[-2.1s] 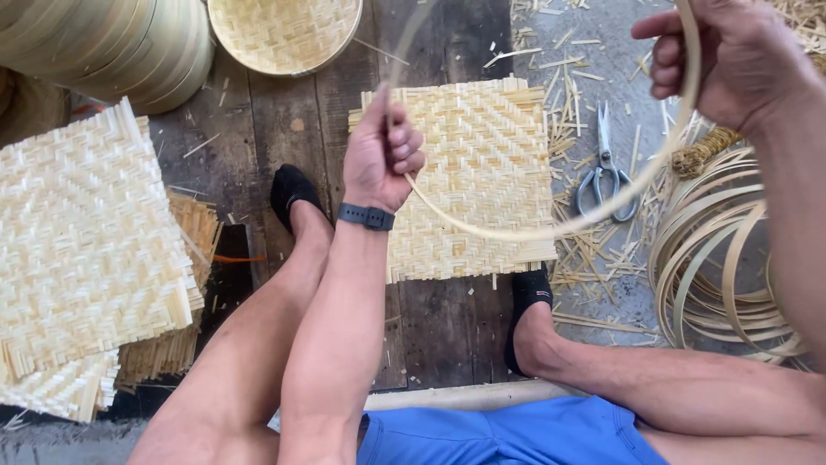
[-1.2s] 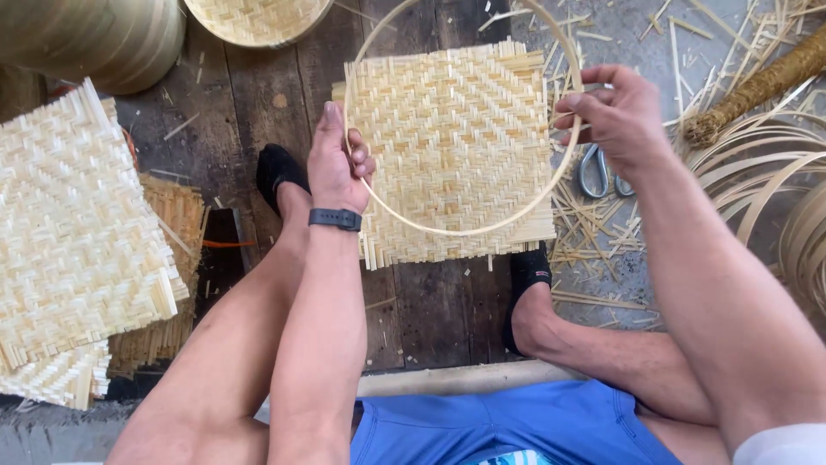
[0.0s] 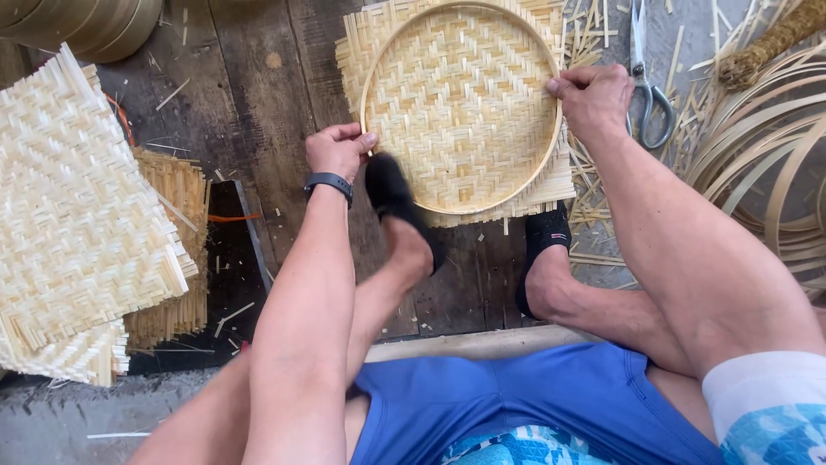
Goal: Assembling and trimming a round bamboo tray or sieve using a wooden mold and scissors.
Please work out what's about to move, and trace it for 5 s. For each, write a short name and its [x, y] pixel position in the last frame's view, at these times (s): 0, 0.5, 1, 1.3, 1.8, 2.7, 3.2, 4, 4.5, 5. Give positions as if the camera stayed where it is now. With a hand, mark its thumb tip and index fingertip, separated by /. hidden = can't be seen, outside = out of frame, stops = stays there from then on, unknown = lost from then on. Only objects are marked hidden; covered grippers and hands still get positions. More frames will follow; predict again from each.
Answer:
thin bamboo hoop: [461, 107] [457, 109] [460, 82] [471, 72] [463, 62] [466, 81] [462, 78] [458, 107] [452, 113] [490, 60]
woven bamboo mat: [458, 110] [458, 110] [458, 110] [470, 85] [464, 91] [465, 94] [459, 85] [458, 105] [453, 113] [485, 57]
left hand: [372, 135]/[364, 127] [371, 140]/[364, 134] [392, 84]/[369, 45] outside outside/[434, 20] [404, 11]/[390, 41] [378, 34]/[375, 66] [348, 95]/[332, 101] [343, 109]/[368, 120] [330, 56]/[387, 65]
right hand: [551, 83]/[560, 75] [549, 77]/[557, 70] [460, 174]/[474, 85] [441, 193]/[439, 135] outside [521, 7]/[522, 59] [473, 99]/[488, 55] [536, 56]/[536, 31] [533, 74]/[531, 103] outside/[556, 31]

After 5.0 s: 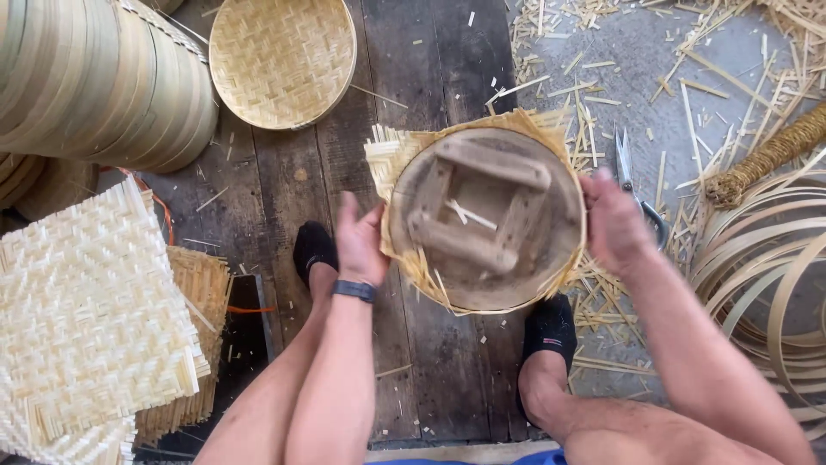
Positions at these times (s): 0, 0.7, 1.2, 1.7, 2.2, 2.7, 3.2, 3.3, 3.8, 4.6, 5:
thin bamboo hoop: [484, 216] [475, 235] [470, 248] [459, 222] stops
woven bamboo mat: [480, 213] [472, 232] [470, 245] [462, 219] [460, 223] stops
round wooden mold: [484, 217] [473, 237] [469, 247] [458, 223] stops
metal scissors: [630, 191] [630, 191] [620, 205] [605, 254] [564, 229] [573, 213] [558, 197] [548, 190] [542, 183] [532, 182] [550, 189]
left hand: [344, 197]/[396, 199] [443, 255]/[413, 212] [440, 241]/[433, 196] [493, 256]/[500, 194] [497, 257]/[495, 195] [488, 268]/[507, 213] [483, 280]/[506, 239] [482, 278]/[506, 238] [519, 256]/[479, 204] [481, 295]/[492, 229] [523, 231]/[455, 192]
right hand: [602, 165]/[551, 180] [484, 233]/[478, 179] [616, 214]/[636, 198] [584, 268]/[610, 270] [573, 248]/[590, 247] [587, 218]/[603, 219] [562, 209]/[596, 194] [551, 205]/[589, 212] [553, 206]/[587, 206] [547, 191]/[586, 175] [560, 203]/[583, 174]

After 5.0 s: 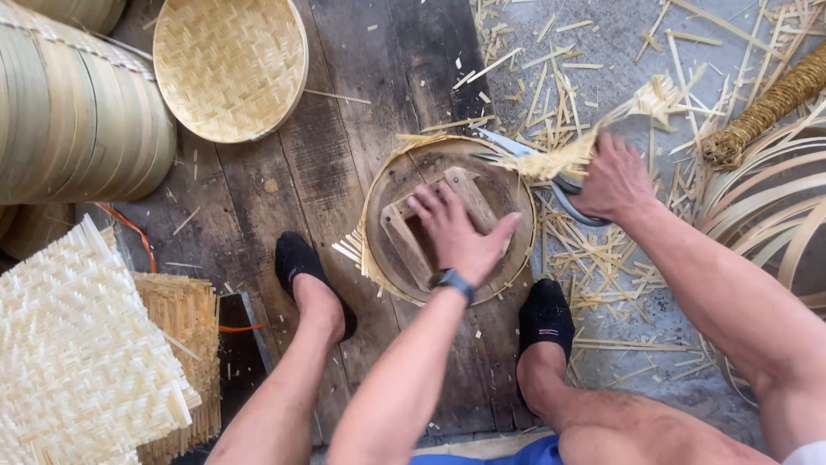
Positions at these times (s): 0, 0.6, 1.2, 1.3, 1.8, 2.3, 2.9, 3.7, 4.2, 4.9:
metal scissors: [542, 171] [523, 153] [526, 158] [560, 165] [532, 165] [547, 202] [540, 183] [557, 175] [543, 162] [619, 135]
left hand: [513, 219]/[439, 183] [497, 249]/[457, 181] [475, 275]/[471, 199] [458, 275]/[478, 213] [435, 281]/[470, 236] [496, 238]/[438, 192] [492, 244]/[439, 194] [466, 289]/[469, 217] [446, 290]/[473, 233] [459, 258]/[474, 247]
right hand: [553, 185]/[578, 150] [537, 186]/[558, 139] [543, 172]/[570, 153] [579, 176]/[597, 181] [564, 178]/[577, 176] [555, 225]/[587, 198] [547, 203]/[582, 180] [581, 179]/[597, 169] [571, 184]/[592, 171] [598, 171]/[648, 167]

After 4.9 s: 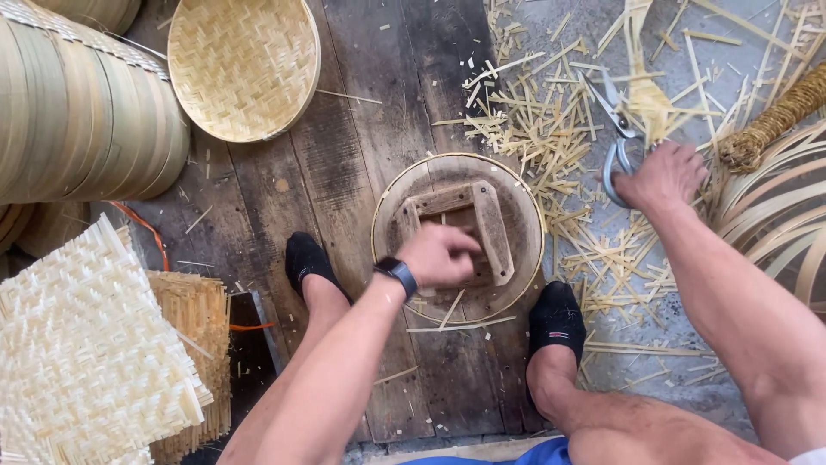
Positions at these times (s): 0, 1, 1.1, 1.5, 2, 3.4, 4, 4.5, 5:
thin bamboo hoop: [458, 238] [460, 231] [460, 238] [467, 221] [462, 228] [448, 200] [406, 117] [240, 54] [244, 87]
woven bamboo mat: [458, 238] [459, 230] [460, 237] [466, 221] [462, 229] [447, 201] [403, 118] [236, 54] [242, 93]
round wooden mold: [458, 238] [460, 233] [461, 239] [469, 220] [465, 224] [525, 250] [502, 222] [505, 223] [497, 218]
left hand: [464, 259]/[478, 248] [390, 206]/[386, 204] [386, 206]/[382, 205] [434, 292]/[419, 284] [432, 292]/[419, 280] [359, 156]/[341, 151] [391, 224]/[416, 207] [274, 134]/[286, 114] [257, 155]/[211, 115]
right hand: [600, 170]/[651, 165] [539, 243]/[545, 238] [539, 247]/[543, 242] [541, 256]/[544, 249] [540, 253]/[561, 236] [575, 253]/[540, 262] [574, 256]/[541, 270] [578, 258]/[547, 277] [568, 250]/[538, 274]

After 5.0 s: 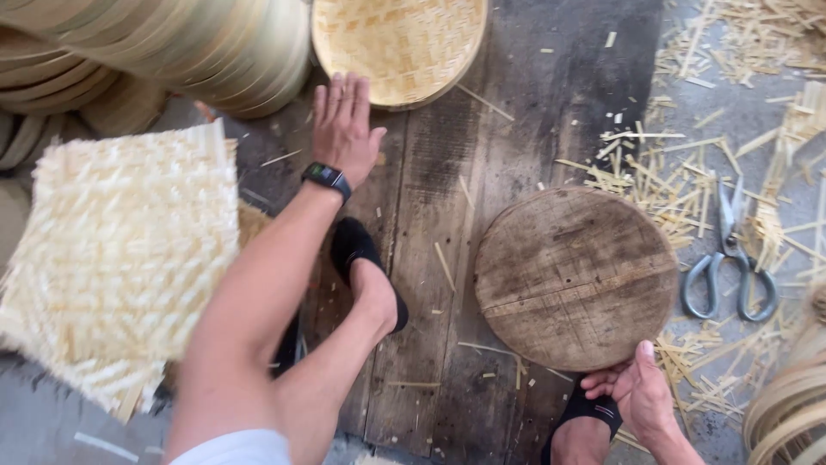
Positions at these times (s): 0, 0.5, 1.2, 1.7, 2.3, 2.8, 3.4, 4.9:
round wooden mold: [576, 279] [563, 260] [563, 260] [563, 260] [563, 260] [563, 260] [563, 260] hidden
woven bamboo mat: [132, 245] [141, 256] [579, 308] [618, 373] [564, 270] [567, 271] [598, 277] [518, 234]
pale woven bamboo mat: hidden hidden [557, 162] [474, 196] [183, 300] stops
left hand: [380, 129]/[361, 74] [188, 268]/[179, 241] [569, 367]/[535, 298] [414, 223]/[410, 224] [306, 271]/[289, 258] [467, 267]/[452, 256] [513, 306]/[508, 316] [456, 240]/[429, 217]
right hand: [650, 343]/[599, 350] [605, 348]/[574, 373] [667, 355]/[657, 341] [731, 401]/[712, 357] [633, 318]/[641, 304] [564, 336]/[591, 288] [558, 333]/[572, 289] outside

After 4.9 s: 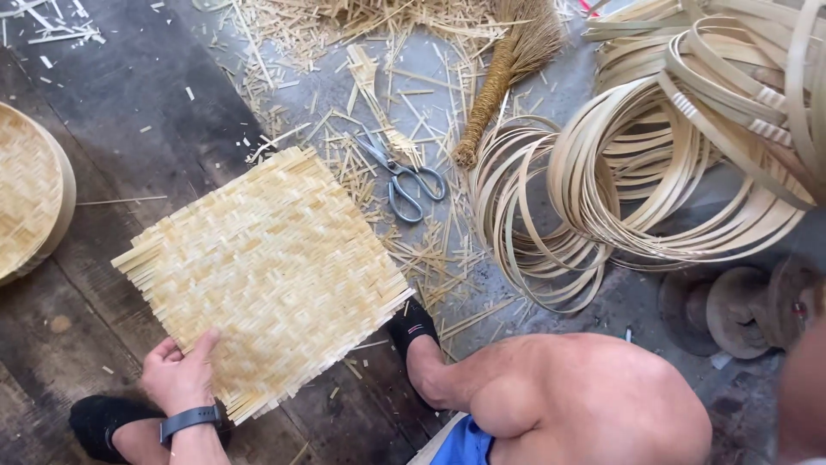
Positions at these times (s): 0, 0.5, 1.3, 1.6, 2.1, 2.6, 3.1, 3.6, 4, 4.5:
woven bamboo mat: [265, 282] [272, 284] [223, 339] stops
thin bamboo hoop: hidden hidden [223, 209] [270, 200] [277, 245] [284, 258] [294, 272] stops
left hand: [213, 332]/[176, 337] [220, 325]/[132, 346] [55, 322]/[106, 285] [325, 353]/[320, 342] [73, 303]/[147, 274] [139, 303]/[168, 298] [207, 331]/[193, 309] [215, 323]/[198, 299] [222, 322]/[210, 317] [222, 323]/[214, 321]
right hand: [495, 378]/[468, 336] [464, 408]/[470, 416] [418, 191]/[405, 105] [374, 90]/[353, 126] [341, 136]/[351, 171] [345, 159]/[336, 191] [360, 225]/[342, 202] [360, 217]/[359, 204] stops

